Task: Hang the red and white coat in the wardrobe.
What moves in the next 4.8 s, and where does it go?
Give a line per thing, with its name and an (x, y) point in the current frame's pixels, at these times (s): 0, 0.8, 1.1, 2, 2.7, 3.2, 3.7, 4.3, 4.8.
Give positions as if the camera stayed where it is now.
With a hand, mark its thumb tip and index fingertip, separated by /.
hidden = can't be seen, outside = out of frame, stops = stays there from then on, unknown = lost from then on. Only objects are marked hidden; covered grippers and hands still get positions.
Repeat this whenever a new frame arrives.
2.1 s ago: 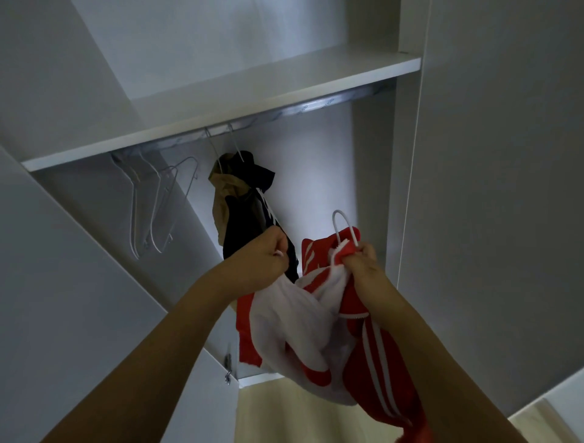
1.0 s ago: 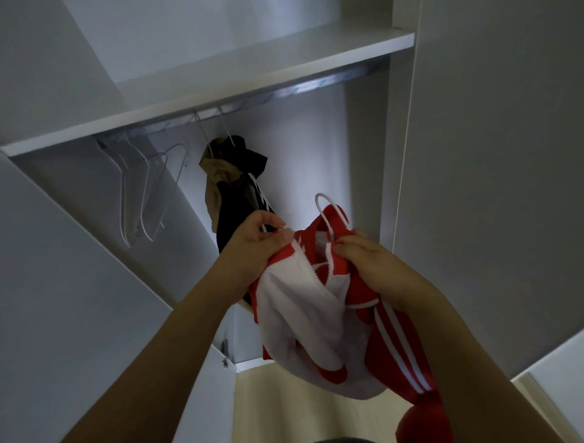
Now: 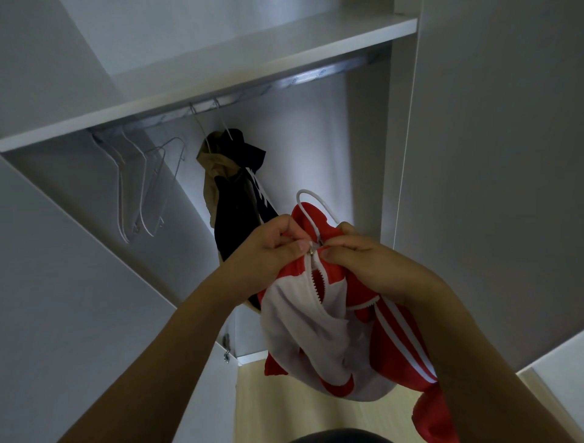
red and white jacket: (342, 320) (347, 301) (339, 295) (345, 287) (318, 305) (317, 297) (328, 282) (332, 304) (322, 311)
white wire hanger: (316, 228) (341, 202) (349, 191) (354, 170) (325, 214) (331, 211) (379, 186) (346, 201) (331, 208)
left hand: (307, 236)/(308, 239) (313, 298)/(308, 270) (305, 245)/(303, 251) (319, 278)/(319, 279) (274, 218)/(282, 225) (270, 218)/(279, 236) (235, 240)/(241, 256) (308, 245)/(312, 255) (305, 249)/(295, 256)
right hand: (317, 248)/(309, 259) (324, 226)/(319, 234) (324, 214)/(316, 219) (332, 190)/(329, 212) (298, 249)/(297, 242) (311, 239)/(304, 242) (347, 219)/(343, 223) (328, 235)/(328, 240) (319, 235)/(320, 249)

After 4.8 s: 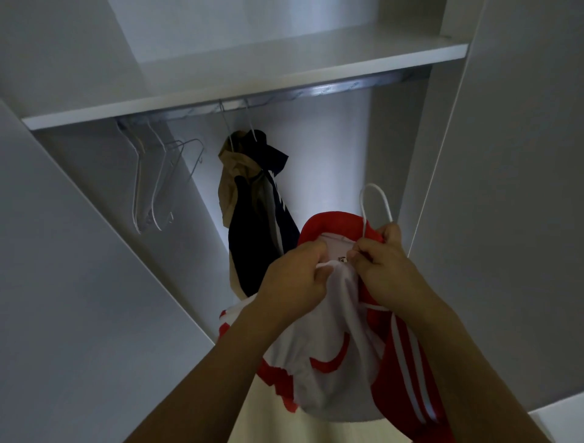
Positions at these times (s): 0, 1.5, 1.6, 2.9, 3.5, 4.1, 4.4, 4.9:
red and white jacket: (347, 329) (349, 299) (360, 286) (318, 320) (314, 307) (327, 295) (335, 309) (323, 301)
white wire hanger: (365, 224) (362, 200) (380, 188) (318, 211) (341, 192) (370, 172) (364, 164) (357, 174)
left hand: (334, 262)/(324, 269) (357, 263)/(352, 254) (338, 264)/(331, 266) (294, 236)/(293, 253) (276, 236)/(278, 252) (268, 247)/(272, 256) (312, 250)/(310, 269) (292, 270)/(290, 279)
right hand: (348, 250)/(350, 265) (342, 224)/(342, 240) (356, 221)/(352, 228) (307, 246)/(311, 258) (316, 221)/(317, 231) (344, 192)/(342, 206) (324, 192)/(320, 208) (328, 200)/(329, 216)

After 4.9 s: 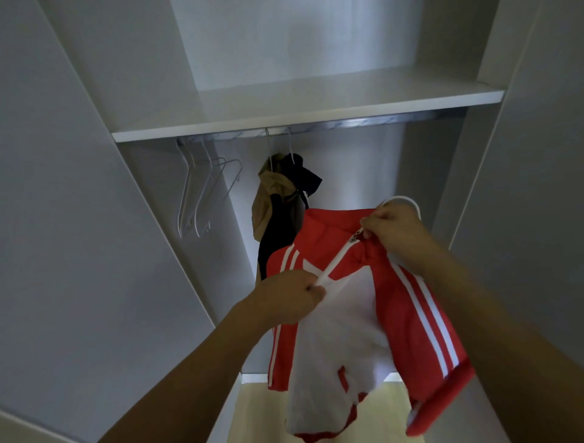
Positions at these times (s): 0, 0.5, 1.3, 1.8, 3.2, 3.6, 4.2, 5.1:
red and white jacket: (351, 315) (356, 303) (325, 294) (335, 294) hidden (330, 261) stops
white wire hanger: (392, 200) (391, 182) (386, 199) (356, 195) (322, 146) (322, 146) hidden hidden
left hand: (324, 283)/(321, 292) (306, 239)/(302, 255) (307, 216)/(294, 224) (298, 253)/(292, 239) unknown
right hand: (362, 221)/(364, 236) (349, 215)/(352, 220) (371, 199)/(370, 192) (350, 144)/(341, 169) (348, 170)/(348, 162) (388, 200)/(387, 182) (565, 410)/(574, 360) unknown

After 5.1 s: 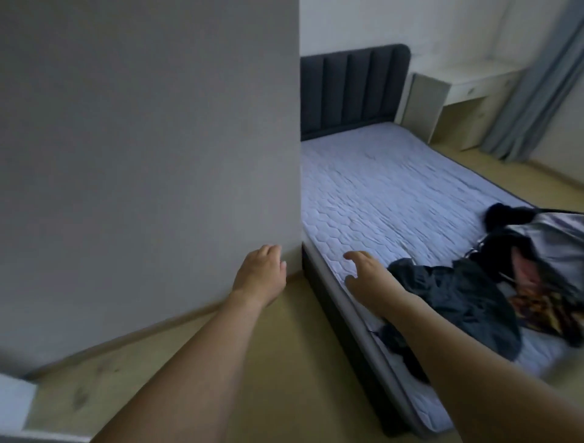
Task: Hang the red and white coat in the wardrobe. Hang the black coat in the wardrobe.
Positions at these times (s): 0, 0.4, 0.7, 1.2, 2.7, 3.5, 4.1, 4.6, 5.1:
black coat: (461, 311) (461, 311) (461, 311) (461, 311) (457, 312) outside outside outside outside
left hand: (282, 259)/(278, 247) (418, 250)/(408, 240) (453, 237)/(440, 231) (500, 248)/(486, 245) (441, 280)/(425, 280) outside outside unknown
right hand: (349, 275)/(344, 253) (519, 265)/(505, 258) (546, 243)/(532, 229) (562, 235)/(542, 228) (483, 276)/(470, 269) (554, 154)/(508, 134) outside/(537, 219) (309, 369)/(317, 410) unknown

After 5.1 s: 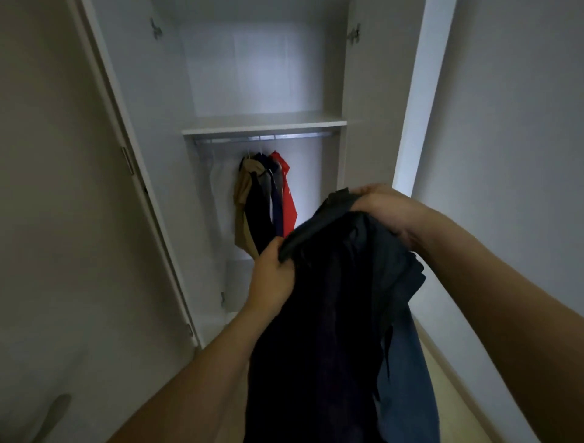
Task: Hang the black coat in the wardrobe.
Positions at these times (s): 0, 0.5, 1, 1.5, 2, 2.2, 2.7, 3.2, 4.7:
black coat: (338, 324) (296, 238) (275, 202) (271, 200) (262, 177) (258, 173) (262, 181) (279, 199) (299, 172)
white wire hanger: hidden (214, 173) (214, 173) (214, 173) (214, 173) (215, 174) (217, 168) (242, 171) (282, 160)
left hand: (290, 254)/(299, 249) (275, 184)/(282, 182) (271, 163)/(274, 164) (254, 172)/(258, 175) (232, 171)/(221, 169) (216, 173)/(208, 175) (217, 166)/(221, 166) (231, 161)/(232, 169) (270, 151)/(277, 159)
right hand: (339, 212)/(335, 211) (327, 205)/(343, 204) (290, 207)/(296, 201) (282, 182)/(286, 177) (268, 156)/(267, 157) (264, 156)/(264, 156) (273, 160)/(274, 160) (281, 167)/(284, 171) (295, 137)/(292, 135)

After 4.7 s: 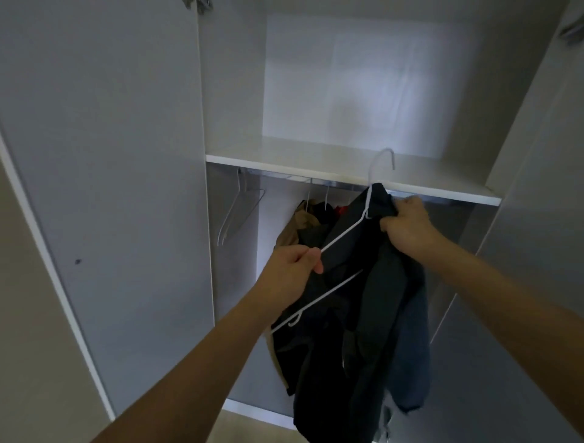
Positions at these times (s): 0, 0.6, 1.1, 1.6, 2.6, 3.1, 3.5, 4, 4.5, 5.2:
black coat: (370, 315) (406, 316) (389, 335) (370, 326) (386, 299) (388, 338) (369, 360) (389, 377) (383, 370) (369, 345)
white wire hanger: (342, 256) (383, 225) (397, 250) (386, 247) (437, 163) (462, 216) (412, 259) (393, 266) (395, 247) (440, 265)
left hand: (315, 247)/(323, 273) (345, 320)/(322, 295) (283, 227)/(284, 233) (325, 189)/(320, 193) (387, 341)/(348, 291) (294, 278)/(296, 282) (363, 258)/(362, 245) (362, 253)/(358, 242) (373, 248)/(377, 242) (287, 282)/(291, 286)
right hand: (383, 221)/(378, 217) (406, 184)/(411, 199) (431, 214)/(443, 230) (410, 213)/(418, 230) (422, 171)/(419, 181) (448, 239)/(482, 203) (397, 297)/(394, 256) (391, 284)/(379, 284) (379, 288)/(373, 296) (416, 289)/(423, 292)

